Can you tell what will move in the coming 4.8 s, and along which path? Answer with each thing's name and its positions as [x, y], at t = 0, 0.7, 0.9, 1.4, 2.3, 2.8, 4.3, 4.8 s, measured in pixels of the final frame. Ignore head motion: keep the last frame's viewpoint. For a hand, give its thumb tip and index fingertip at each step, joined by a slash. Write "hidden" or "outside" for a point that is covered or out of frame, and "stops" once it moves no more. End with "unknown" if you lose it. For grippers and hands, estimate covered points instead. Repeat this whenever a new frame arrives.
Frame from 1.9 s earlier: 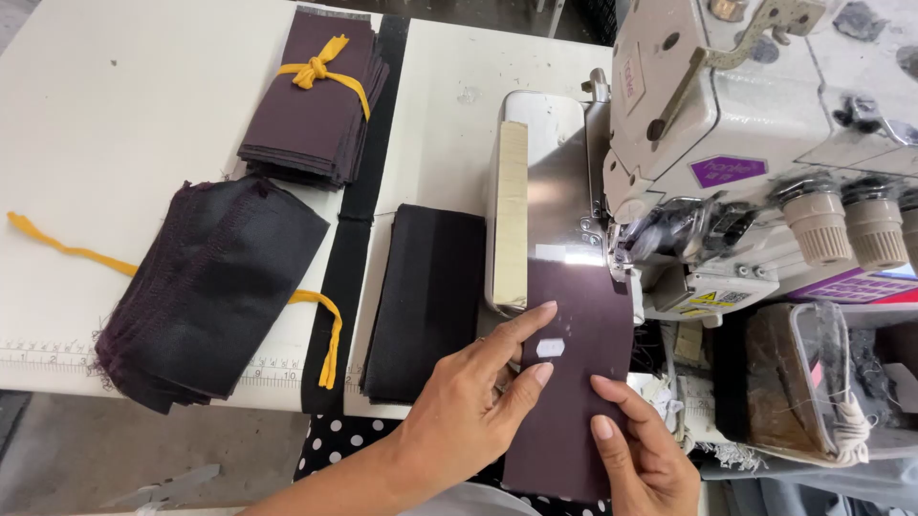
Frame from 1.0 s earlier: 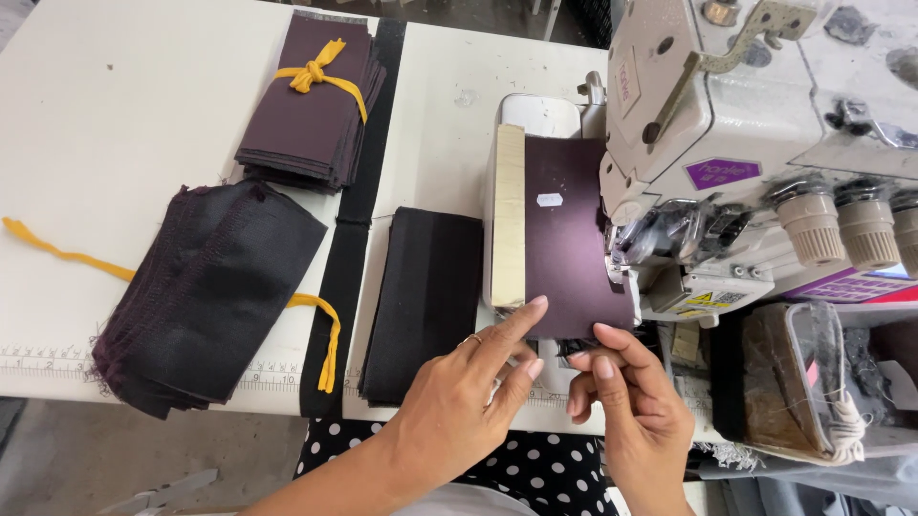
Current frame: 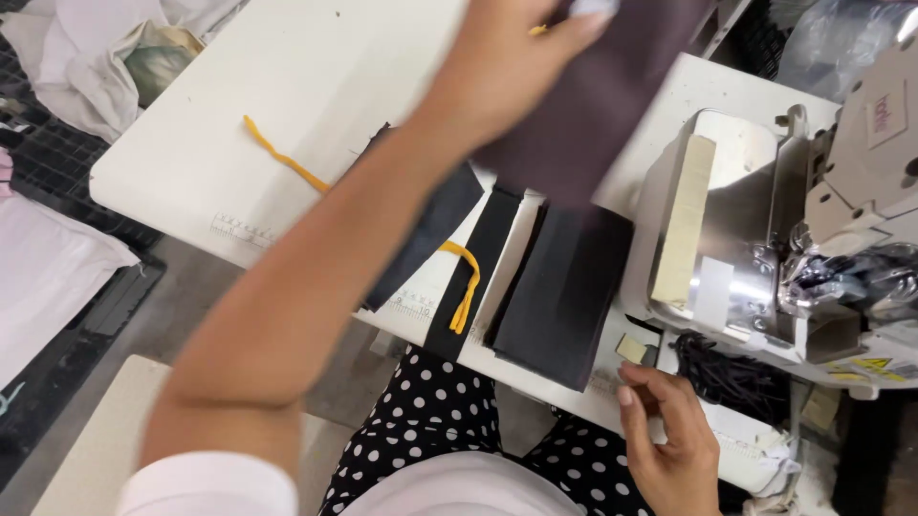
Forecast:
purple fabric piece with black back and white sticker: [606, 194] [400, 228] [384, 205] [391, 189] [384, 205] stops
purple fabric piece with black back and white sticker: [564, 294] [564, 294] [564, 294] [567, 281] [720, 426] [714, 402] [780, 203] [731, 91]
right hand: [626, 393]/[627, 368] [551, 384]/[560, 343] [551, 384]/[560, 342] [570, 366]/[569, 345] [747, 431]/[767, 388] [736, 414]/[749, 366] [708, 401]/[703, 373] [656, 391]/[650, 372]

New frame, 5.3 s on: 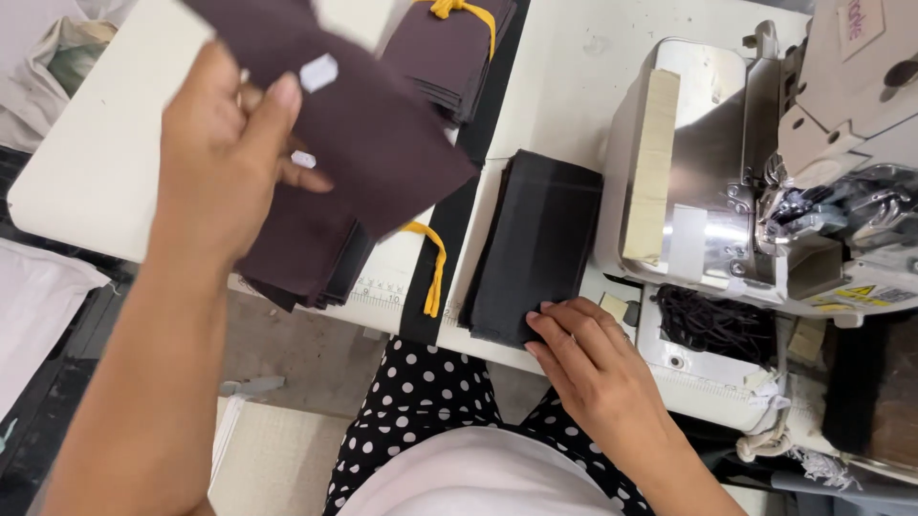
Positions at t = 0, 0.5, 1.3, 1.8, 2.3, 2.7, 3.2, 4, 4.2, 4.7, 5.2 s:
purple fabric piece with black back and white sticker: [337, 107] [288, 318] [322, 164] [334, 190] [312, 196] stops
purple fabric piece with black back and white sticker: [536, 247] [536, 247] [536, 247] [528, 240] [584, 287] [690, 366] [695, 340] [718, 244] [724, 223] [738, 121] outside
left hand: [295, 83]/[292, 67] [324, 357]/[267, 291] [304, 136]/[304, 114] [310, 159]/[289, 107] [552, 304]/[566, 295] [668, 312]/[683, 264] [671, 300]/[681, 240] [663, 304]/[685, 248] [657, 303]/[682, 246] [711, 171]/[693, 104] outside
right hand: [532, 347]/[533, 315] [555, 361]/[559, 313] [589, 432]/[571, 411] [530, 338]/[521, 305] [651, 399]/[685, 339] [701, 399]/[741, 352] [701, 378]/[723, 332] [713, 347]/[726, 308] [718, 336]/[728, 301] [662, 340]/[660, 318] [621, 342]/[621, 321]

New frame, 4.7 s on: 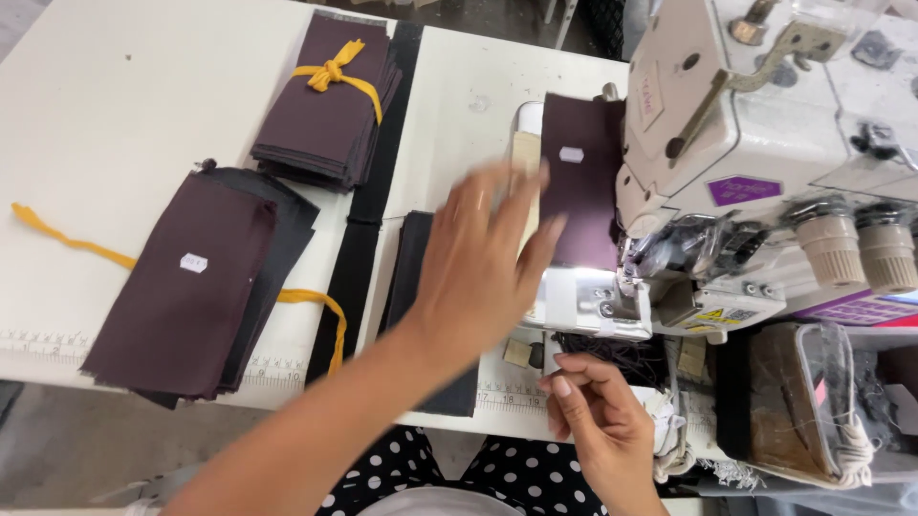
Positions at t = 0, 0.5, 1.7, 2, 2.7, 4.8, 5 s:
purple fabric piece with black back and white sticker: [581, 183] [521, 40] [181, 271] [181, 271] [181, 271] [181, 271] hidden
purple fabric piece with black back and white sticker: [413, 272] [413, 272] [546, 398] [581, 395] [586, 367] hidden [205, 250]
left hand: [566, 230]/[544, 170] outside/[472, 18] [517, 382]/[506, 310] [554, 365]/[565, 307] [559, 351]/[563, 285] unknown
right hand: [562, 385]/[558, 362] [525, 392]/[524, 369] [576, 449]/[655, 381] [617, 421]/[634, 375] [617, 406]/[627, 367] [448, 420]/[445, 378] [432, 409]/[425, 377]

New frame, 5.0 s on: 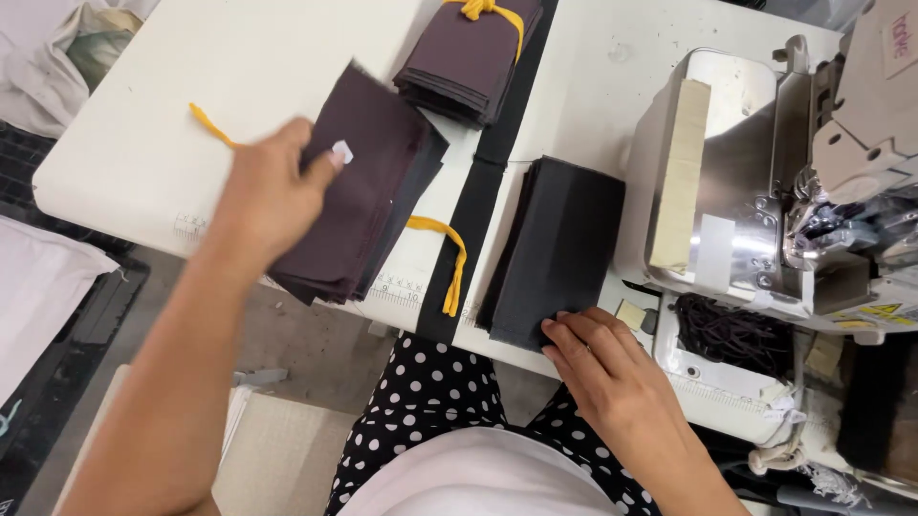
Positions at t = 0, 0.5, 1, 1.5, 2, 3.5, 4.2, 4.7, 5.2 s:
purple fabric piece with black back and white sticker: [351, 172] [331, 186] [331, 186] [331, 186] [331, 186] [331, 186] [331, 186] [331, 186] hidden
purple fabric piece with black back and white sticker: [556, 255] [585, 268] [701, 372] [701, 341] [702, 331] [717, 291] [759, 178] [755, 87] hidden
left hand: [341, 147]/[309, 152] [558, 329]/[564, 326] [690, 310]/[709, 279] [698, 313]/[708, 251] [699, 308]/[709, 251] [702, 310]/[718, 253] [664, 282]/[716, 254] [754, 46]/[714, 37] unknown
right hand: [548, 354]/[547, 322] [638, 390]/[641, 369] [731, 392]/[747, 359] [771, 349]/[771, 323] [761, 356]/[763, 329] [748, 356]/[751, 326] [734, 337]/[736, 304] [657, 350]/[651, 333] [565, 354]/[572, 313]

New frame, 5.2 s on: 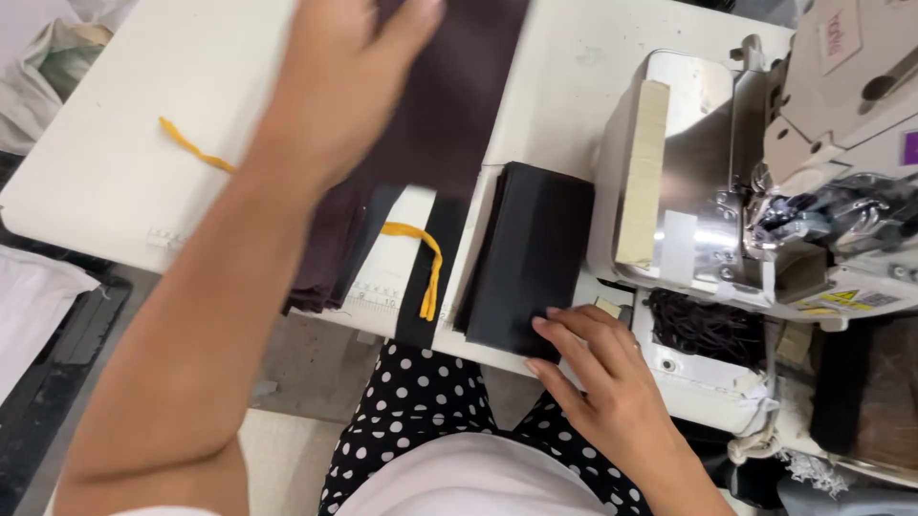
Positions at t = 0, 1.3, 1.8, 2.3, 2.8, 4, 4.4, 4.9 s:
purple fabric piece with black back and white sticker: [531, 261] [671, 358] [680, 349] [679, 346] [694, 288] [711, 107] [563, 132] [332, 171]
right hand: [536, 364]/[541, 324] [713, 408]/[762, 366] [720, 398]/[752, 362] [716, 395]/[731, 361] [716, 376]/[718, 341] [631, 358]/[621, 342] [615, 352]/[610, 334] [530, 355]/[527, 325]

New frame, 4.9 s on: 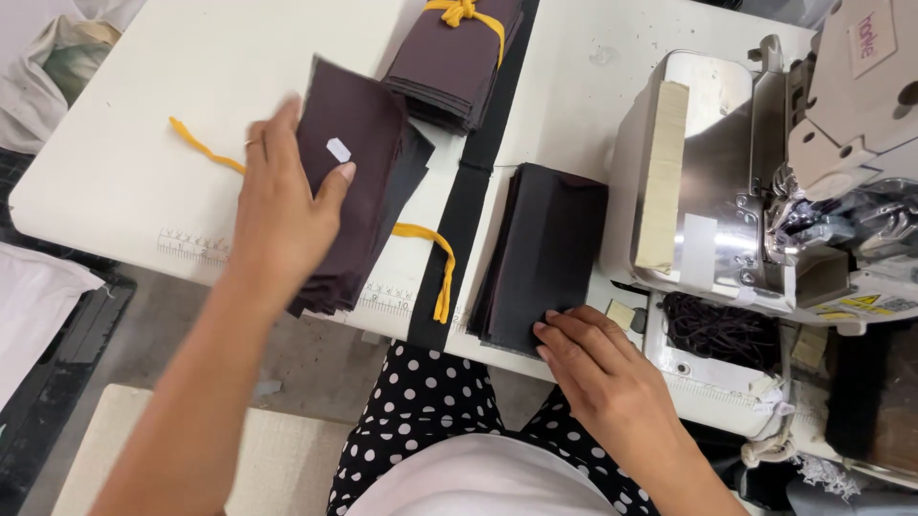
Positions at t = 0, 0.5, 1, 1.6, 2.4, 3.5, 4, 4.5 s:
purple fabric piece with black back and white sticker: [344, 172] [326, 182] stops
purple fabric piece with black back and white sticker: [546, 258] [556, 264] [586, 315] [703, 364] [708, 345] [739, 194] [727, 55] [398, 103]
left hand: [344, 167]/[292, 100] [498, 330]/[507, 341] [566, 288]/[581, 279] [692, 356]/[696, 286] [696, 362]/[692, 273] [684, 325]/[707, 271] [717, 14]/[698, 0] [369, 53]/[312, 75]
right hand: [541, 356]/[539, 327] [563, 359]/[566, 340] [613, 430]/[607, 413] [752, 391]/[757, 347] [742, 391]/[740, 355] [767, 335]/[766, 305] [654, 349]/[644, 334] [548, 373]/[556, 331]

